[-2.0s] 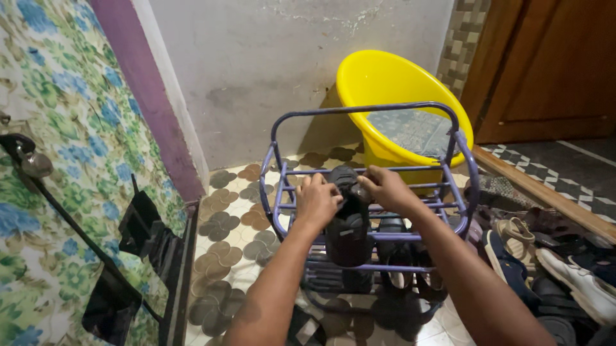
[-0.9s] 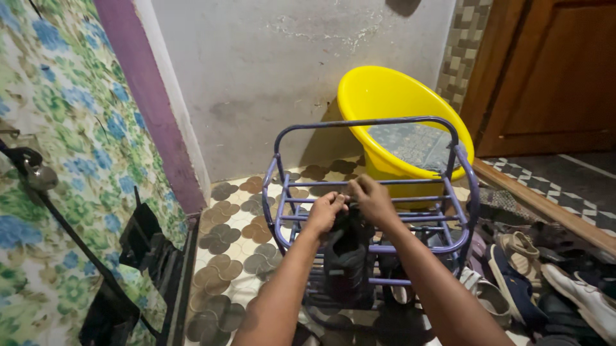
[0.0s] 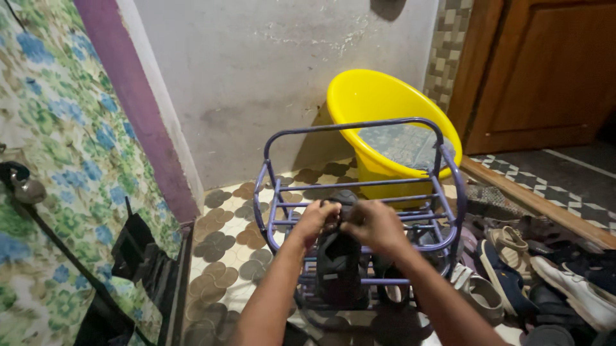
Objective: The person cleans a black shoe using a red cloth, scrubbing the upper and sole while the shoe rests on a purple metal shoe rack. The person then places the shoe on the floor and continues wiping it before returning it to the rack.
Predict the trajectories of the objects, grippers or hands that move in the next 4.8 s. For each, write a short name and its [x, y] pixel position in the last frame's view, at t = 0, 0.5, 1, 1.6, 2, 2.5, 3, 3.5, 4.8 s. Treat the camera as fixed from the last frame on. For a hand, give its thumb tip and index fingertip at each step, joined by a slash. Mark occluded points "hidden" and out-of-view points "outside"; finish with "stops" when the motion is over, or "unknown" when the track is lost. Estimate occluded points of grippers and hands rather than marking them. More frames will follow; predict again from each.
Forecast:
left hand: [336, 206]/[334, 209] [338, 218]/[328, 210] [337, 210]/[329, 205] [342, 217]/[331, 207] [341, 212]/[330, 208] [339, 212]/[325, 210] [340, 213]/[327, 210] [328, 210]/[321, 205] [330, 225]/[326, 221]
right hand: [344, 229]/[352, 221] [344, 250]/[353, 250] [348, 214]/[340, 190] [354, 213]/[353, 206] [361, 216]/[356, 205] [359, 209]/[356, 205] [347, 211]/[347, 199] [345, 220]/[342, 210] [345, 222]/[343, 217]

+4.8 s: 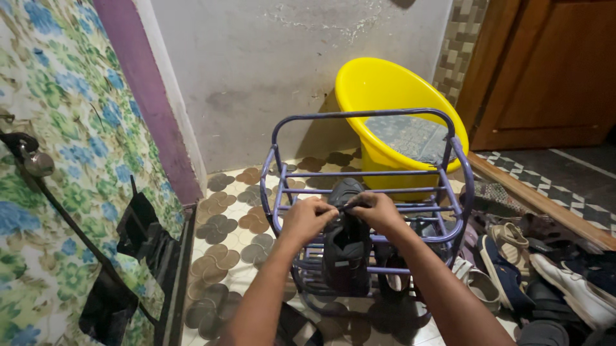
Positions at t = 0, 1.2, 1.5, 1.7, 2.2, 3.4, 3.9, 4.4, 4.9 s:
left hand: [337, 213]/[333, 209] [344, 206]/[343, 208] [344, 209]/[337, 204] [351, 207]/[342, 198] [343, 201]/[344, 206] [333, 193]/[336, 188] [343, 206]/[343, 199] [346, 204]/[345, 188] [345, 212]/[342, 208]

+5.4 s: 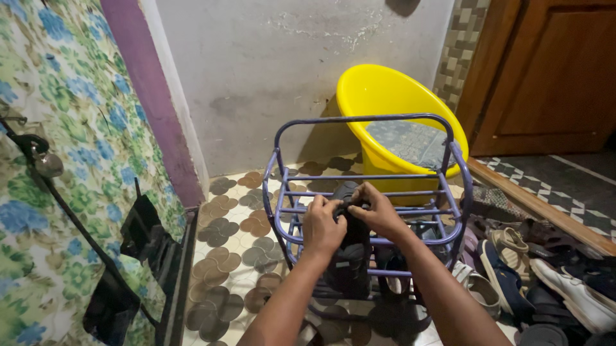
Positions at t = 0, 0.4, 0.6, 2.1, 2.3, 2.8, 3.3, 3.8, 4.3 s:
left hand: [342, 217]/[340, 207] [350, 217]/[339, 208] [344, 212]/[344, 202] [324, 199]/[327, 187] [320, 199]/[326, 188] [337, 207]/[342, 198] [332, 208]/[333, 204] [349, 225]/[344, 209] [339, 205]/[343, 200]
right hand: [349, 209]/[355, 199] [350, 209]/[355, 199] [350, 209]/[355, 198] [345, 222]/[351, 213] [342, 228]/[349, 220] [351, 211]/[355, 206] [360, 215]/[350, 209] [343, 212]/[348, 204] [345, 204]/[348, 204]

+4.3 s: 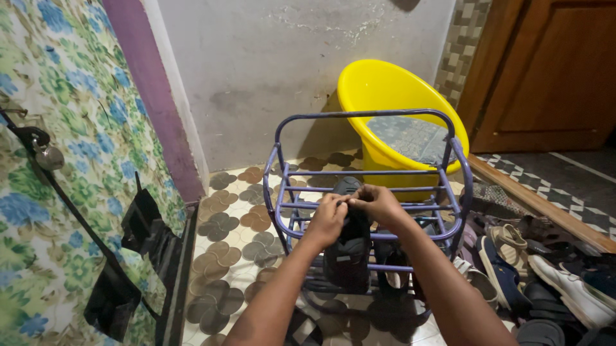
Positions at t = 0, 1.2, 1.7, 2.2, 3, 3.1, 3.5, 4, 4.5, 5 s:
left hand: [343, 203]/[347, 198] [339, 205]/[339, 202] [340, 210]/[340, 202] [342, 207]/[333, 205] [345, 225]/[336, 216] [346, 228]/[332, 218] [338, 211]/[335, 211] [347, 218]/[340, 218] stops
right hand: [349, 201]/[352, 202] [350, 215]/[353, 206] [348, 212]/[353, 206] [353, 212]/[357, 201] [353, 213]/[358, 203] [353, 214]/[357, 203] [378, 202]/[375, 201] [359, 210]/[366, 210] [361, 205]/[366, 203] [351, 224]/[360, 212]

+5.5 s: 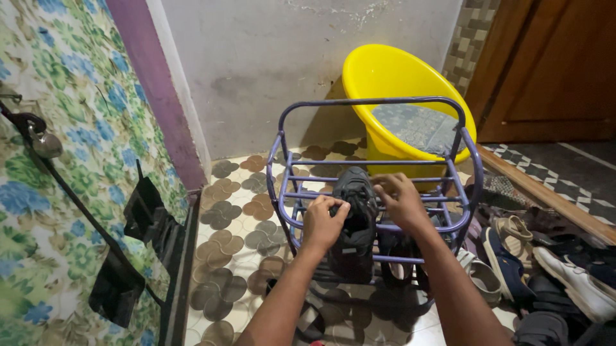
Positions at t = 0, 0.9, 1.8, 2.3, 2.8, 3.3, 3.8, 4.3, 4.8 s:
left hand: [348, 204]/[343, 205] [353, 198]/[354, 195] [337, 204]/[340, 212] [353, 204]/[352, 193] [357, 207]/[354, 200] [353, 206]/[351, 200] [360, 213]/[345, 204] [354, 211]/[351, 212] [336, 190]/[338, 186]
right hand: [374, 189]/[373, 183] [371, 174]/[365, 181] [369, 179]/[368, 184] [366, 209]/[371, 201] [371, 219]/[373, 215] [373, 228]/[372, 225] [359, 191]/[362, 194] [357, 183]/[368, 183] [365, 187]/[366, 184]

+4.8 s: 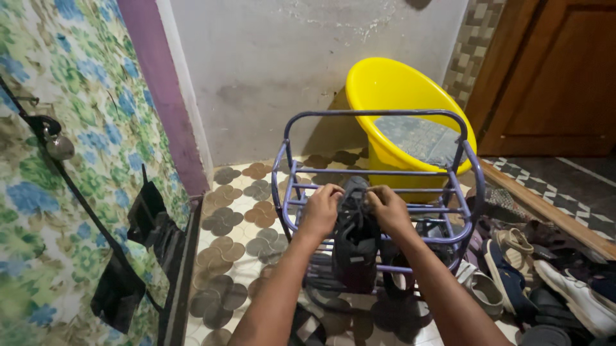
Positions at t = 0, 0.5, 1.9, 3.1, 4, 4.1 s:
black lace-up shoe: [356, 234] [359, 229] [333, 330] [316, 261] stops
left hand: [339, 195]/[341, 192] [350, 197]/[346, 194] outside/[312, 331] [327, 220]/[322, 227] [329, 211]/[321, 216] [329, 212]/[320, 216]
right hand: [368, 193]/[368, 191] [363, 210]/[375, 209] [359, 341]/[356, 324] [327, 267]/[334, 260] [342, 286]/[355, 261] [343, 289]/[359, 258]

